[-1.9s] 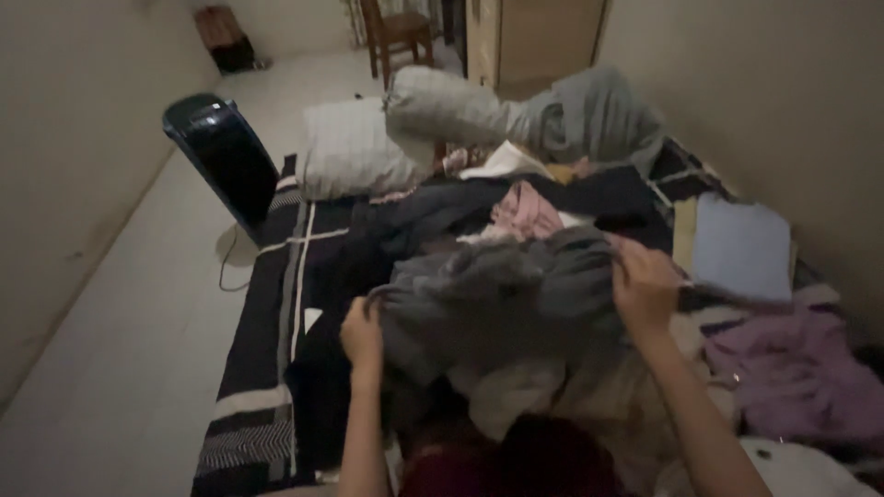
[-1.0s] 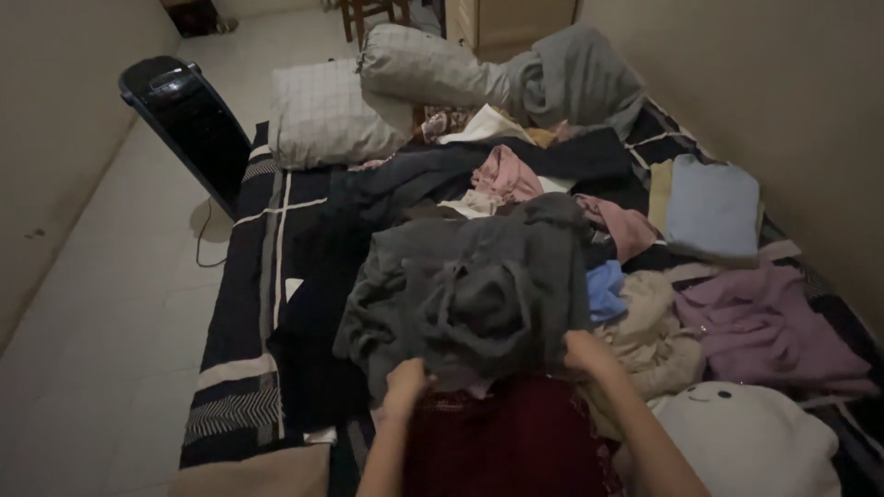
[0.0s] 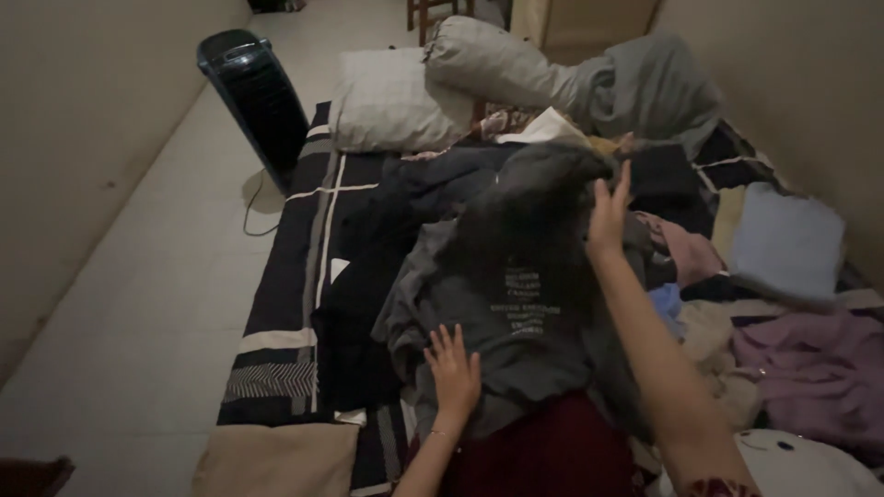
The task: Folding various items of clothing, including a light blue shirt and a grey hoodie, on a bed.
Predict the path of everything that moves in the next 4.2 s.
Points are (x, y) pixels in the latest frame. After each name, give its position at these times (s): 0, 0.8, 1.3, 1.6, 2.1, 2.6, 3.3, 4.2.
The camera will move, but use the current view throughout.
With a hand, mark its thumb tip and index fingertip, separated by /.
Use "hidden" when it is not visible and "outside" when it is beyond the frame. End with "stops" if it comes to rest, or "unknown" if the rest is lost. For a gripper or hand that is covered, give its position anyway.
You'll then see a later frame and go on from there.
grey AC/DC hoodie: (514, 290) (540, 282) (597, 306) (606, 302) (605, 290) (603, 284) (599, 279) (596, 277)
white plush toy: (794, 467) (794, 467) (794, 467) (794, 467) (794, 467) (794, 467) (794, 467) outside
left hand: (476, 352)/(456, 325) (422, 306)/(398, 309) (492, 321)/(460, 304) (462, 313)/(455, 319) (409, 262)/(408, 267) (528, 344)/(522, 316) (536, 328)/(541, 320) (722, 466)/(679, 426)
right hand: (598, 184)/(622, 164) (712, 263)/(702, 251) (632, 305)/(643, 287) (555, 420)/(557, 384) (650, 313)/(651, 295) (632, 319)/(627, 293) (588, 336)/(595, 315) outside

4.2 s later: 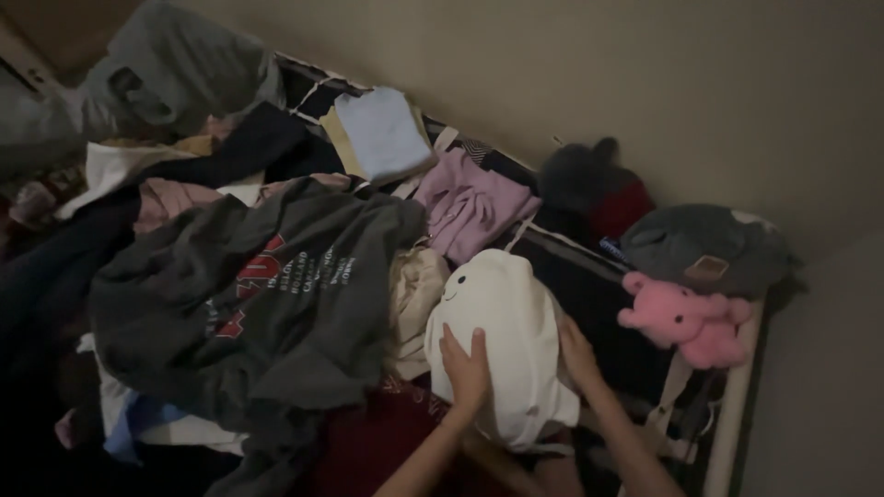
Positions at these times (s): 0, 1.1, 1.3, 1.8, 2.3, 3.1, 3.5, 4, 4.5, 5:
grey AC/DC hoodie: (256, 304) (256, 304) (284, 292) (299, 295) (275, 281) (222, 302) (202, 314) (226, 316) (244, 296) (258, 298)
white plush toy: (504, 345) (536, 251) stops
left hand: (478, 332)/(444, 326) (372, 292)/(373, 271) (233, 365)/(201, 362) (160, 336)/(132, 342) (123, 318)/(110, 325) (175, 432)/(123, 473) (143, 433)/(141, 449) (120, 448)/(126, 458) (229, 455)/(207, 474) (47, 470)/(75, 479)
right hand: (563, 321)/(557, 314) (650, 214)/(652, 218) (522, 197)/(531, 188) (367, 218)/(372, 196) (331, 165)/(329, 145) (221, 309)/(198, 289) (336, 253)/(341, 245) (335, 240)/(351, 228) (365, 130)/(375, 110) (356, 246)/(360, 224)

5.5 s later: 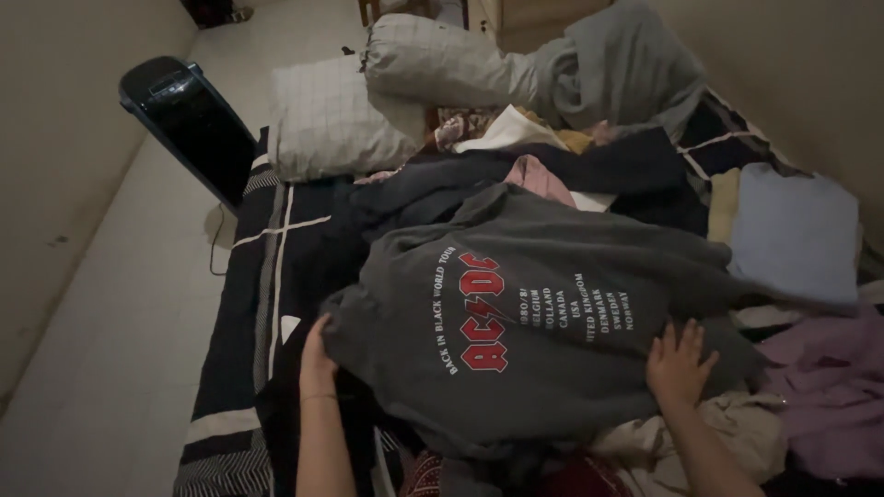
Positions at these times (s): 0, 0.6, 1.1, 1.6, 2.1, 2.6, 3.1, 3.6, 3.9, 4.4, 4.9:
grey AC/DC hoodie: (532, 324) (525, 321) (525, 330) (515, 327) (534, 326) (538, 300) (522, 306) (516, 289) (516, 292) (517, 304) (529, 309)
left hand: (333, 311)/(349, 311) (296, 371)/(286, 382) (257, 354)/(243, 365) (408, 305)/(383, 287) (451, 308)/(431, 284) (444, 297)/(422, 275) (445, 296)/(423, 274) (454, 293)/(434, 270) (453, 295)/(434, 273) (451, 295)/(433, 271) (486, 380)/(467, 351)
right hand: (656, 339)/(673, 319) (657, 340)/(674, 319) (662, 341)/(679, 321) (709, 287)/(721, 288) (695, 228)/(699, 222) (737, 151)/(750, 141) (512, 189)/(506, 174) (445, 177)/(448, 148) (452, 211)/(451, 183) (474, 295)/(483, 261) (520, 389)/(522, 354)

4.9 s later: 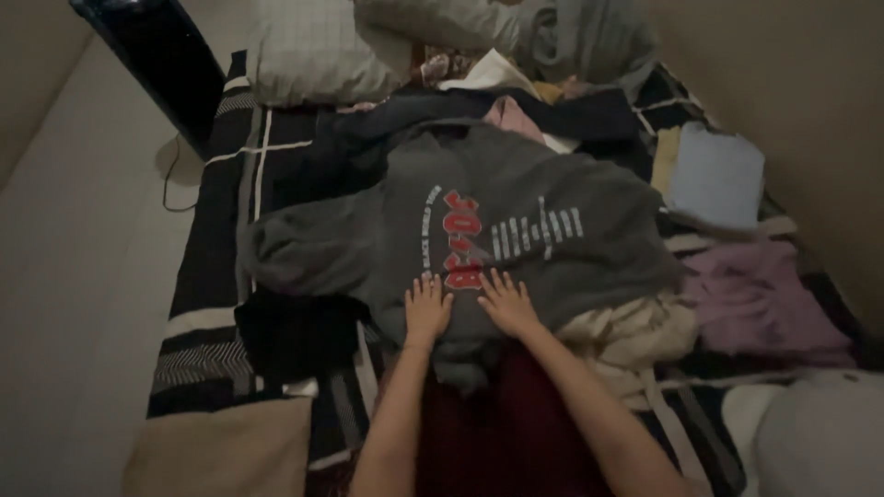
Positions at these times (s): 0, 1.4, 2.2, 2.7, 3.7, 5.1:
grey AC/DC hoodie: (490, 235) (492, 260) (495, 272) (490, 274) (498, 282) (488, 263)
left hand: (451, 294)/(436, 270) (495, 336)/(495, 303) (545, 377)/(560, 386) (532, 369)/(536, 358) (572, 381)/(568, 309) (428, 322)/(435, 321)
right hand: (479, 301)/(482, 273) (529, 306)/(525, 309) (683, 281)/(682, 244) (656, 277)/(645, 247) (682, 285)/(651, 257) (507, 105)/(540, 80)

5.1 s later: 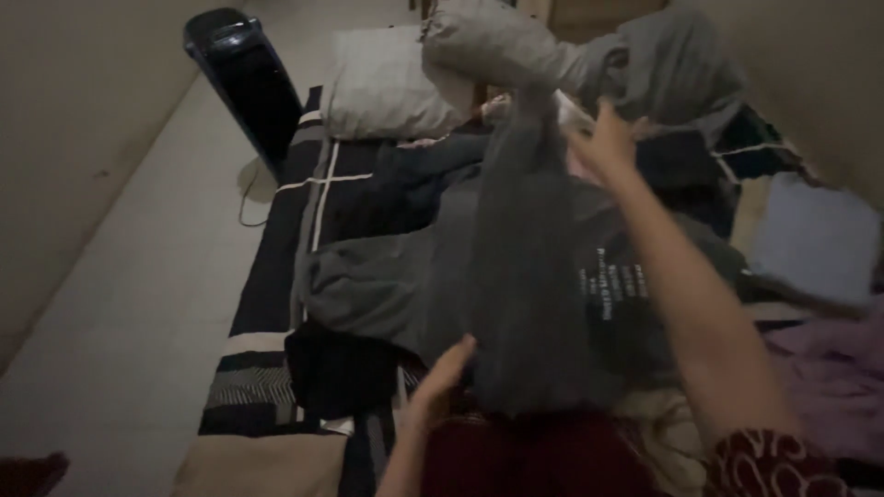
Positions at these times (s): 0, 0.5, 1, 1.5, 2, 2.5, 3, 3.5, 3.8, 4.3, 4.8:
grey AC/DC hoodie: (532, 290) (539, 280) (552, 281) (550, 274) (554, 276) (554, 273) (549, 272) (551, 274) (553, 270) (543, 271) (542, 261)
left hand: (464, 345)/(471, 343) (473, 333)/(460, 321) (480, 343)/(464, 323) (468, 379)/(453, 339) (471, 404)/(463, 336) (469, 404)/(460, 360) (463, 390)/(466, 363) (454, 386)/(440, 358) (455, 385)/(421, 344) (503, 357)/(483, 326) (495, 355)/(473, 327)
right hand: (564, 128)/(602, 103) (566, 358)/(579, 356) (597, 356)/(604, 356) (587, 382)/(599, 368) (587, 391)/(604, 368) (587, 395)/(605, 372) (585, 396)/(601, 372) (593, 399)/(598, 381) (597, 389)/(607, 370) (568, 360)/(572, 336) (723, 315)/(732, 331)

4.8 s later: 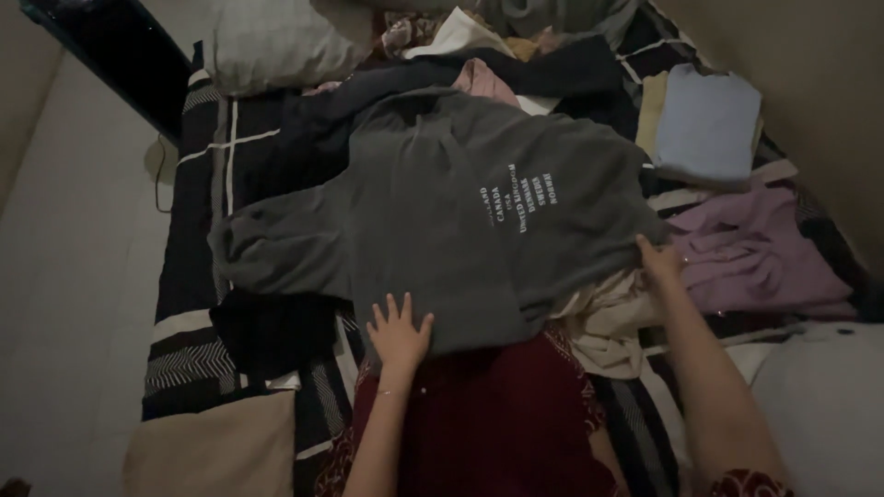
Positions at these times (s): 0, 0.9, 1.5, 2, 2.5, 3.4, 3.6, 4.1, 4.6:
grey AC/DC hoodie: (463, 214) (471, 219) (474, 219) (473, 217) (467, 222) (467, 228) (465, 225) (476, 229) (461, 207)
left hand: (429, 314)/(404, 292) (435, 317)/(402, 292) (433, 316)/(402, 292) (432, 316)/(401, 292) (429, 316)/(399, 294) (427, 315)/(397, 292) (424, 317)/(393, 293) (448, 333)/(407, 309) (427, 136)/(423, 126)
right hand: (638, 234)/(649, 247) (661, 226)/(654, 226) (675, 209)/(686, 203) (692, 223)/(700, 223) (679, 271)/(685, 264) (694, 275)/(721, 263) (673, 257)/(708, 242) (493, 145)/(497, 127) (453, 118)/(459, 108)

